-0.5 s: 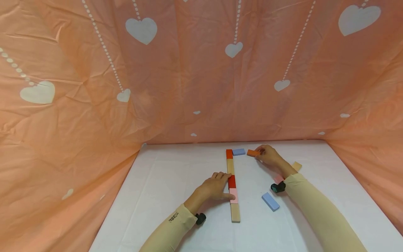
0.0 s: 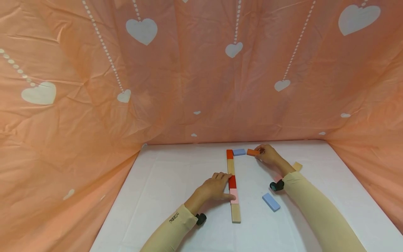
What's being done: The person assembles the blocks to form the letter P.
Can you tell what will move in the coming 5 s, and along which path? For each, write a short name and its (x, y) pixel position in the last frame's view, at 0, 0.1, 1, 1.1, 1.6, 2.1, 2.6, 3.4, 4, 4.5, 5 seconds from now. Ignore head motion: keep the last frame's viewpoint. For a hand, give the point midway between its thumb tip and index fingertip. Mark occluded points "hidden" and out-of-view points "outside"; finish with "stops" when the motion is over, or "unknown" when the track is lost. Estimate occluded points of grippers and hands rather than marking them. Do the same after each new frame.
light blue block: (271, 202) (271, 202) (271, 202) (271, 202) (271, 202) (271, 202) (271, 202) (271, 201) (269, 199) (265, 180) (263, 166)
right hand: (254, 154) (253, 154) (252, 154) (252, 154) (255, 152) (262, 163) (267, 185) (266, 203) (265, 199) (262, 181) (261, 167)

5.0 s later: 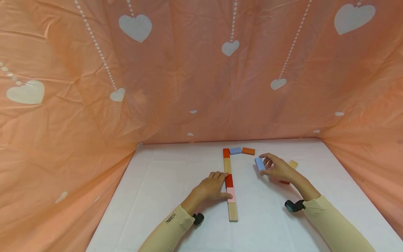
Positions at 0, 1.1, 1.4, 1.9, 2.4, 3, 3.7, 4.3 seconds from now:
small pink square block: (275, 178) (275, 178) (275, 178) (275, 178) (275, 178) (275, 178) (275, 178) (267, 176)
right hand: (257, 166) (257, 160) (257, 159) (257, 159) (262, 160) (271, 175) (273, 180) (265, 177)

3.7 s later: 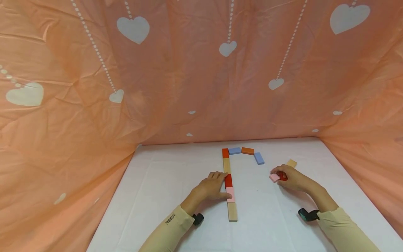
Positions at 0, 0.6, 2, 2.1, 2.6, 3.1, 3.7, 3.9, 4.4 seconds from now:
small pink square block: (275, 178) (266, 175) (236, 171) stops
right hand: (272, 180) (264, 177) (234, 173) (233, 173) (232, 173) (231, 172) (245, 172) (254, 172) (271, 174)

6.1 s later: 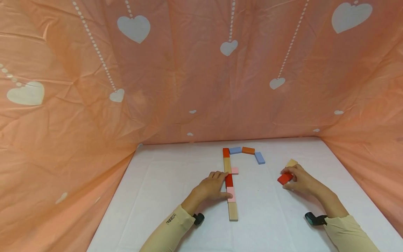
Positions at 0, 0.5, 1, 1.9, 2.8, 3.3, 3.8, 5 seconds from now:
red block: (285, 178) (279, 178) (268, 175) (251, 172) (245, 171) stops
right hand: (280, 182) (277, 180) (265, 177) (249, 174) (243, 172) (243, 172) (243, 172) (280, 163)

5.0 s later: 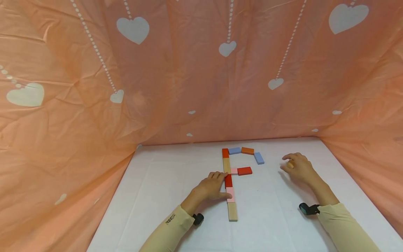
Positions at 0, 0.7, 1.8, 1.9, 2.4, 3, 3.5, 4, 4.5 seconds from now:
plain wooden block: (290, 165) (289, 165) (284, 167) (282, 167) (269, 168) (258, 169) stops
right hand: (279, 164) (283, 166) (283, 168) (281, 168) (267, 170) (257, 170) stops

